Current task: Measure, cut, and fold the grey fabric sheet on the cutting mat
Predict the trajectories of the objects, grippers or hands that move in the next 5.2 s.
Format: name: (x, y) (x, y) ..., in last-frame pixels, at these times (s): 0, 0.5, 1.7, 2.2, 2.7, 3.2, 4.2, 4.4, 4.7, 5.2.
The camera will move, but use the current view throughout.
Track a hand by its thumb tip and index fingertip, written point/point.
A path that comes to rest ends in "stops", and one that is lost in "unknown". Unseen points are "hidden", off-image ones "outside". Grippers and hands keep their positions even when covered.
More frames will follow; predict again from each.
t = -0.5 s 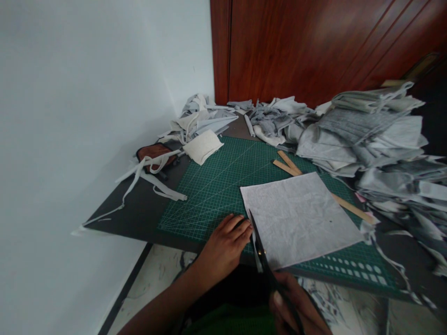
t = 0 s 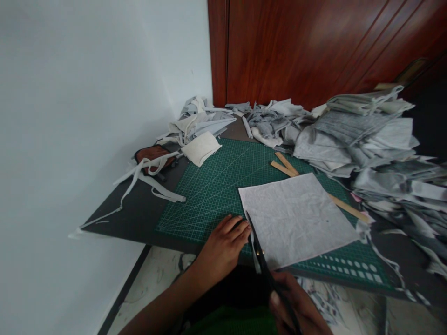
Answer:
black scissors: hidden (263, 258) (256, 244) (256, 245) (257, 244) (257, 243) (255, 235) (254, 235) (255, 234) (254, 230)
left hand: (242, 241)/(253, 231) (247, 230)/(248, 208) unknown

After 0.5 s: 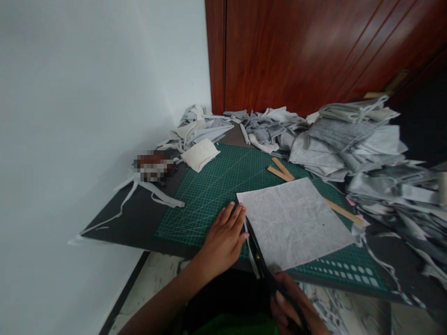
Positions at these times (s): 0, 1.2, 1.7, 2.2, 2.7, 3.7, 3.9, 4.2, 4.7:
black scissors: (261, 262) (254, 249) (254, 250) (254, 249) (254, 248) (252, 240) (251, 239) (252, 239) (251, 235)
right hand: (275, 291)/(265, 289) (260, 267)/(257, 268) (259, 269)/(255, 269) (259, 267)/(257, 269) (264, 264)/(260, 265) (258, 254)/(255, 256) (258, 256)/(255, 256) (259, 254)/(256, 253) (256, 245)/(254, 247)

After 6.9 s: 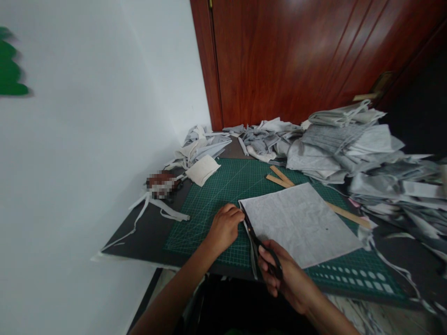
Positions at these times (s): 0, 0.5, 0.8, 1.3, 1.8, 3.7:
black scissors: (255, 239) (253, 238) (252, 238) (252, 238) (251, 234) (272, 237)
grey fabric sheet: (297, 224) (297, 225) (296, 225) (296, 226) (296, 225) (276, 223)
left hand: (238, 219)/(246, 224) (237, 219)/(245, 224) (236, 220)/(245, 223) (236, 221)/(244, 223) (234, 222)/(245, 221) (138, 306)/(158, 297)
right hand: (259, 244)/(261, 250) (258, 245)/(259, 250) (257, 246)/(258, 250) (257, 247)/(260, 250) (254, 239)/(257, 247) (278, 259)/(276, 249)

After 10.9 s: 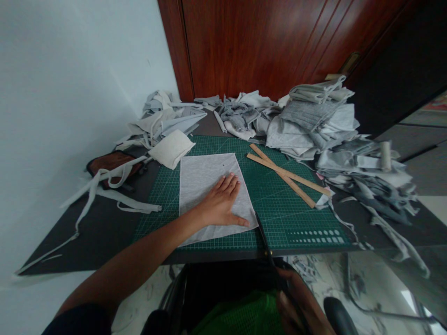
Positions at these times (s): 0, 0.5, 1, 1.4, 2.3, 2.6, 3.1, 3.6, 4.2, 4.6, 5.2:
black scissors: hidden (268, 250) (268, 249) (268, 250) (267, 252) (266, 250) (267, 251) (267, 246) (263, 239) stops

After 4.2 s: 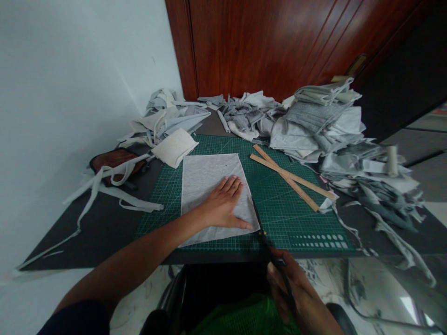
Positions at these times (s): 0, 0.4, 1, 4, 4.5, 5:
black scissors: (265, 241) (266, 242) (266, 243) (275, 253) (274, 251) (274, 248)
grey fabric sheet: (215, 195) (215, 195) (214, 194) hidden (221, 215) hidden
right hand: (270, 262)/(265, 254) (270, 264)/(266, 255) (271, 268)/(267, 255) (284, 283)/(276, 269) unknown

